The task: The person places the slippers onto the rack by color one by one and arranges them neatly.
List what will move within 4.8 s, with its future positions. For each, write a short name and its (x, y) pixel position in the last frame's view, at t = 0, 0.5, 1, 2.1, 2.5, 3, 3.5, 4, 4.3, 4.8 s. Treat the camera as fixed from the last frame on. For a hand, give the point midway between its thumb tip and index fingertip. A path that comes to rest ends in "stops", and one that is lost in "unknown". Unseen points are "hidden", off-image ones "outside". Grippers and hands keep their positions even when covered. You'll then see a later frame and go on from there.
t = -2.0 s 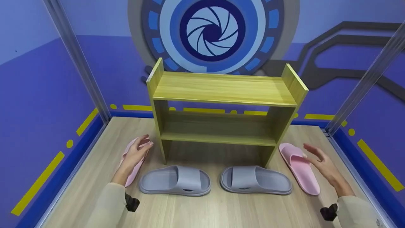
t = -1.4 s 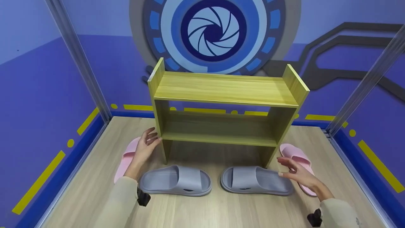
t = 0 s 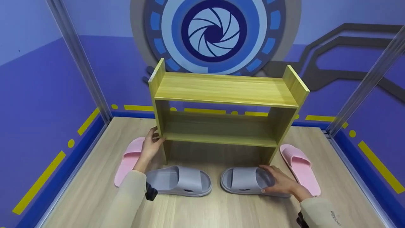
gray slipper: (255, 181) (254, 182) (254, 183) (257, 175) (260, 170) (266, 157) (272, 140) (273, 126) (272, 112) (266, 100)
right hand: (263, 180) (258, 182) (257, 182) (261, 171) (263, 167) (269, 154) (276, 135) (277, 120) (274, 105) (271, 95)

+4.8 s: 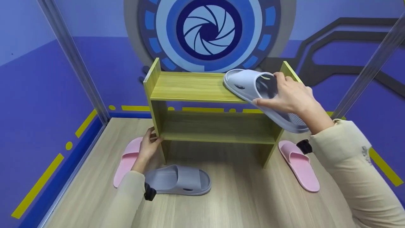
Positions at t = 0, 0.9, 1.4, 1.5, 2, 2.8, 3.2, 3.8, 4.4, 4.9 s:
gray slipper: (262, 97) (255, 92) (249, 88) (249, 88) (246, 86) stops
right hand: (267, 92) (258, 84) (254, 80) (252, 80) (249, 78) (249, 75) (278, 62) (297, 97) (277, 130) (277, 133)

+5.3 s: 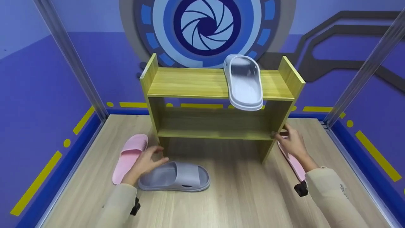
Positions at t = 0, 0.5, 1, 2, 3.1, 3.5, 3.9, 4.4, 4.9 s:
gray slipper: (174, 177) (174, 177) (174, 177) (180, 178) (188, 160) (188, 151) (185, 143) (179, 123) (179, 105)
left hand: (169, 156) (175, 171) (173, 174) (176, 176) (184, 160) (184, 150) (179, 141) (173, 121) (173, 103)

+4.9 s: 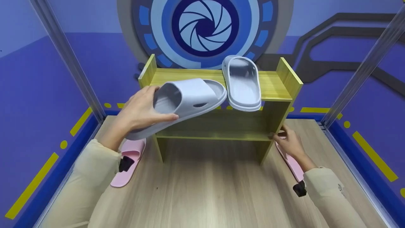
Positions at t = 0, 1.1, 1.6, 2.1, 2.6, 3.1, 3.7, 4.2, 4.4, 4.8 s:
gray slipper: (178, 106) (185, 91) (189, 91) (198, 87) (202, 87) (202, 86) (203, 82) stops
left hand: (172, 104) (181, 89) (187, 93) (197, 88) (200, 85) (201, 105) (204, 97) (196, 90) (170, 88) (126, 101)

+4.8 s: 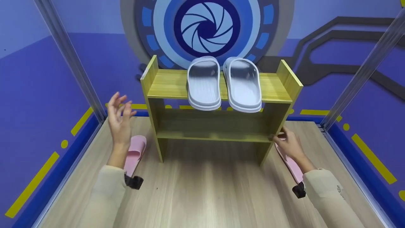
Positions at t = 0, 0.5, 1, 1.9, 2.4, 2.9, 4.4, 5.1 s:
pink slipper: (130, 160) (130, 160) (130, 160) (130, 158) (128, 154) (124, 153) (149, 159) (173, 143)
left hand: (128, 101) (119, 134) (124, 163) (125, 173) (121, 163) (112, 159) (130, 162) (156, 153)

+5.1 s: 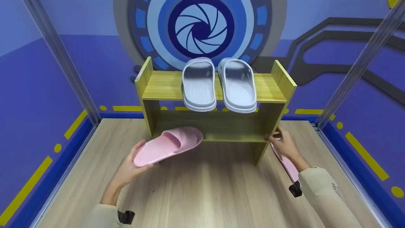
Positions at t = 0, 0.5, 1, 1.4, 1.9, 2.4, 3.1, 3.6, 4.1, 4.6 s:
pink slipper: (168, 145) (175, 138) (180, 135) (185, 134) (191, 132) (194, 130) stops
left hand: (152, 155) (164, 150) (173, 148) (178, 150) (187, 150) (191, 148) (189, 146) (164, 135) (152, 128) (155, 125)

